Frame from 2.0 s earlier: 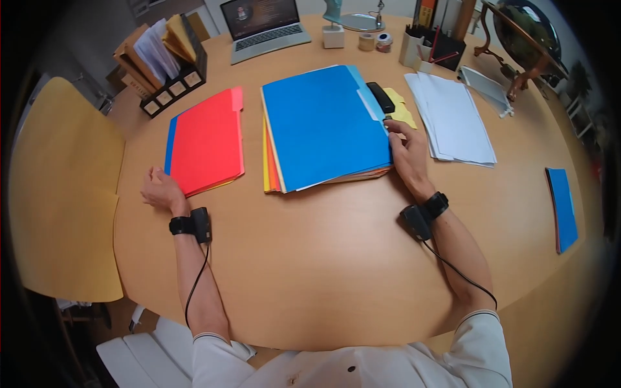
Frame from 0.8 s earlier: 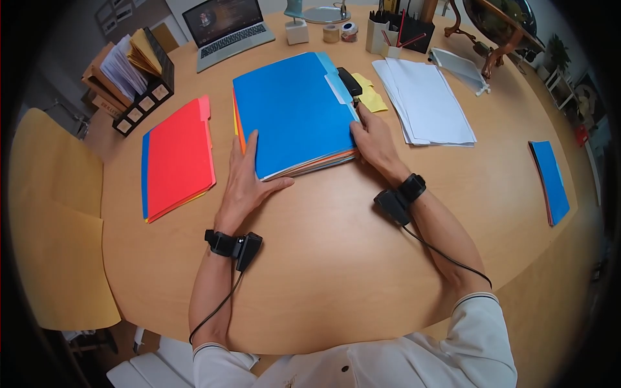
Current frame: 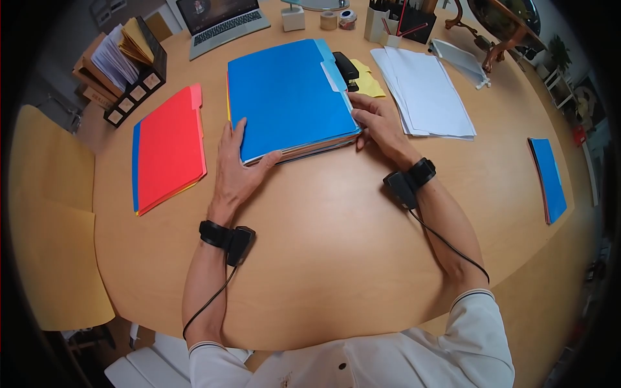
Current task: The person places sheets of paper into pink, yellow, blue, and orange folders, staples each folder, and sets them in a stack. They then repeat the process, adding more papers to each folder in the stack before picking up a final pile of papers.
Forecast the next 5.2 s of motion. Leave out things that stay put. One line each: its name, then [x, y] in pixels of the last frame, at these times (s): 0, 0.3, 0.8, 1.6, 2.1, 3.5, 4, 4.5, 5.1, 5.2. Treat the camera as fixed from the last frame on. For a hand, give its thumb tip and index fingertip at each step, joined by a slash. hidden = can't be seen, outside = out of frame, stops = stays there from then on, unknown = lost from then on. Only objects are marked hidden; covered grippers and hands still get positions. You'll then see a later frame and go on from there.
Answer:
blue file folder: [289, 98] [287, 98] [283, 96] [232, 103] [233, 103] [272, 99] [271, 99] [177, 123] [160, 140] [160, 140]
white paper sheet: hidden hidden [309, 119] [292, 92] [312, 97] [427, 89] stops
left hand: [279, 155]/[241, 121] [276, 153]/[236, 122] [262, 142]/[234, 125] [231, 137]/[232, 154] [229, 138]/[230, 153] [217, 142]/[217, 123] [224, 135]/[217, 124] [143, 165]/[138, 157] [129, 184]/[124, 178] [128, 188]/[121, 184]
right hand: [354, 112]/[344, 98] [348, 114]/[344, 99] [330, 119]/[344, 98] [354, 114]/[346, 103] [386, 102]/[383, 93] [446, 97]/[442, 86] [355, 107]/[356, 102] [358, 111]/[355, 105] stops

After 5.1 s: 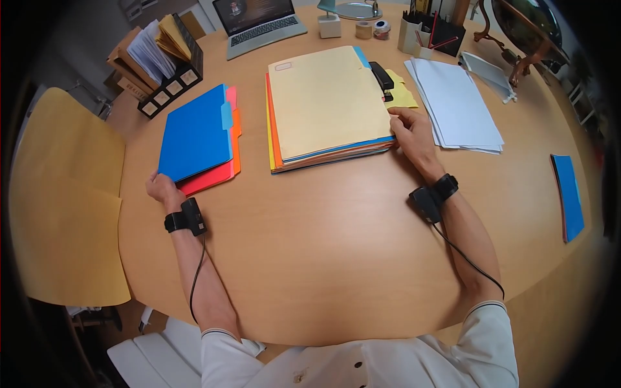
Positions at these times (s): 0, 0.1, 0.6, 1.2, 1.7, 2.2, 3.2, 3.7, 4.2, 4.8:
manila file folder: [328, 102] [328, 102] [330, 98] [318, 92] [270, 98] [270, 96] [277, 99] [294, 100] [315, 100] [317, 102]
white paper sheet: hidden hidden hidden [334, 117] [329, 103] [331, 104] [348, 105] [424, 94] [446, 102] [452, 104]
left hand: [162, 173]/[156, 167] [161, 177]/[153, 173] [311, 147]/[284, 122] [296, 138]/[284, 124] [277, 138]/[279, 140] [276, 139]/[278, 135] [275, 139]/[278, 139] [272, 138]/[274, 132] [264, 138]/[259, 122] [264, 152]/[265, 122]
right hand: [394, 119]/[389, 112] [395, 118]/[390, 112] [394, 117]/[390, 114] [365, 127]/[384, 112] [385, 127]/[389, 126] [384, 126]/[390, 127] [395, 117]/[402, 119] [461, 113]/[465, 115] [485, 122]/[487, 120] [489, 129]/[494, 131]

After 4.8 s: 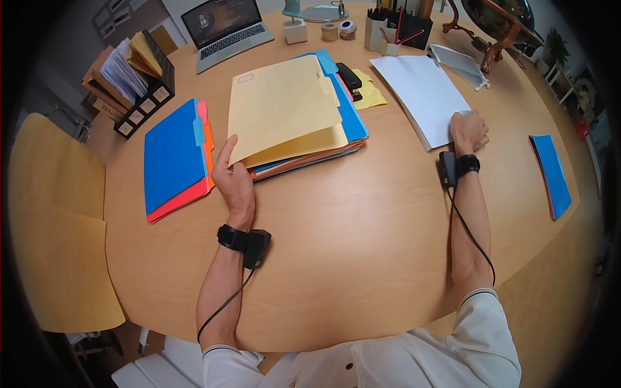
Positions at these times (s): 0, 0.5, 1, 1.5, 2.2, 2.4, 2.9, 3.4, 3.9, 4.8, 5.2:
manila file folder: [284, 109] [286, 108] [286, 107] [287, 109] [286, 109] [287, 110] [256, 120] [175, 147] [179, 159] stops
blue file folder: [351, 118] [351, 118] [351, 118] [351, 118] [351, 118] [351, 118] [351, 118] [351, 118] [351, 118] [302, 103] [268, 102]
white paper sheet: [422, 97] [410, 96] [397, 93] [401, 96] [410, 96] stops
creased white paper sheet: hidden hidden hidden hidden hidden hidden hidden hidden hidden [320, 136] [304, 108]
stack of white paper: [422, 102] [410, 100] [399, 97] [402, 99] [412, 101] stops
left hand: [236, 163]/[235, 134] [238, 164]/[237, 135] [237, 164]/[237, 135] [237, 165]/[238, 135] [237, 164]/[238, 134] [235, 164]/[238, 135] [222, 145]/[218, 139] [146, 181]/[140, 179] [186, 147]/[168, 142] [281, 153]/[258, 134] [257, 147]/[257, 145]
right hand: [461, 118]/[468, 119] [452, 114]/[453, 115] [442, 109]/[444, 111] [447, 114]/[450, 111] [394, 115]/[403, 99] [391, 113]/[400, 99] [395, 108]/[399, 99] [393, 108]/[399, 99] [394, 108]/[398, 100] [362, 122]/[368, 110] [341, 138]/[355, 104]

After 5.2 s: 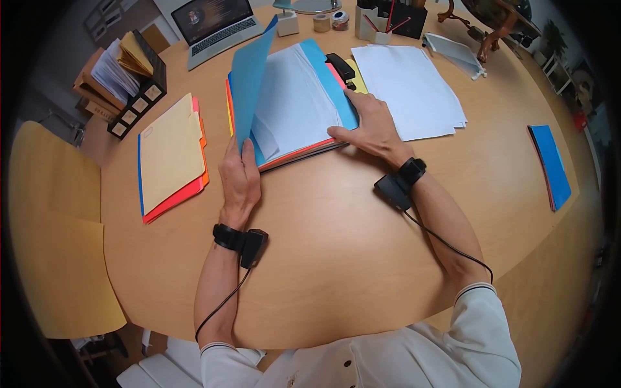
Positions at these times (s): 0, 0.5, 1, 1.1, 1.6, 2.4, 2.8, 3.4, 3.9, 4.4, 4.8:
blue file folder: [254, 95] [236, 107] [239, 107] [240, 107] [251, 103] [253, 101] [257, 99] [279, 100] [272, 103] [238, 107] [185, 134]
creased white paper sheet: [295, 100] [297, 90] [313, 85] [316, 83] [391, 76] [413, 83] stops
left hand: [248, 142]/[248, 139] [237, 143]/[239, 170] [238, 147]/[238, 165] [238, 147]/[238, 165] [237, 146]/[239, 163] [236, 147]/[240, 160] [235, 146]/[239, 156] [235, 150]/[232, 128] [244, 147]/[234, 129] [202, 145]/[199, 138] [152, 172]/[148, 167]
right hand: [335, 129]/[348, 95] [356, 115]/[354, 89] [367, 103]/[363, 100] [372, 100]/[370, 98] [428, 98]/[430, 102] [451, 105]/[450, 106] [437, 89]/[436, 84] [340, 114]/[340, 108] [337, 115]/[339, 105] [342, 112]/[342, 103] [354, 103]/[349, 95]

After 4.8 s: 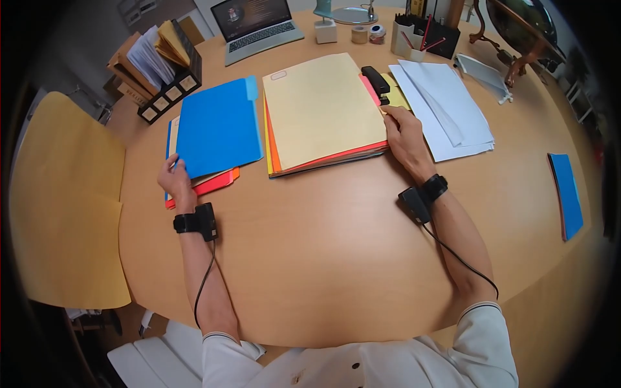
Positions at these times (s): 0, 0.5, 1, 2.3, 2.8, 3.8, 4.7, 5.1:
blue file folder: [219, 127] [209, 167] stops
manila file folder: [322, 110] [322, 110] [333, 107] [269, 115] [265, 117] [276, 115] stops
white paper sheet: hidden hidden hidden [315, 106] [323, 108] [414, 96] [428, 103] [430, 105]
left hand: [182, 160]/[178, 154] [299, 145]/[272, 121] [324, 160]/[288, 133] [254, 140]/[264, 148] [259, 140]/[265, 144] stops
right hand: [388, 117]/[383, 109] [382, 119]/[382, 112] [383, 123]/[382, 112] [365, 134]/[380, 114] [377, 128]/[382, 118] [460, 111]/[457, 111] [450, 111]/[463, 105] [440, 118]/[468, 122]

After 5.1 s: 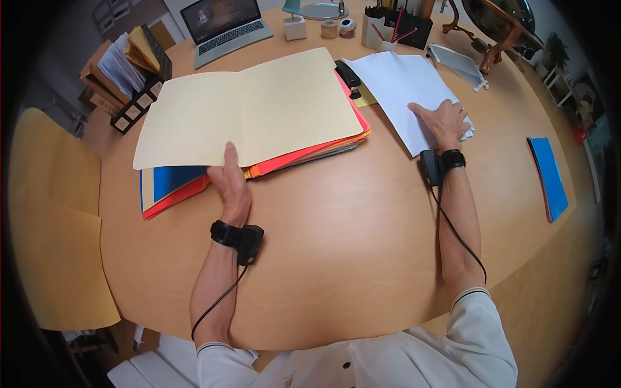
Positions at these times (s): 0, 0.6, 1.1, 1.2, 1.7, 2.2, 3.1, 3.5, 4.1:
manila file folder: [244, 113] [245, 112] [243, 108] [245, 107] [246, 109] [243, 110] [292, 110] [270, 102] [180, 137]
white paper sheet: [403, 96] [411, 93] [417, 96] [417, 96] [427, 98] [446, 105] stops
stack of white paper: [420, 105] [415, 100] [420, 101] [420, 101] [428, 102] [446, 107] stops
right hand: [413, 108]/[443, 111] [447, 107]/[454, 108] [420, 98]/[433, 75] [397, 108]/[409, 85] [396, 107]/[397, 91] [411, 103]/[414, 89] [367, 109]/[368, 108] stops

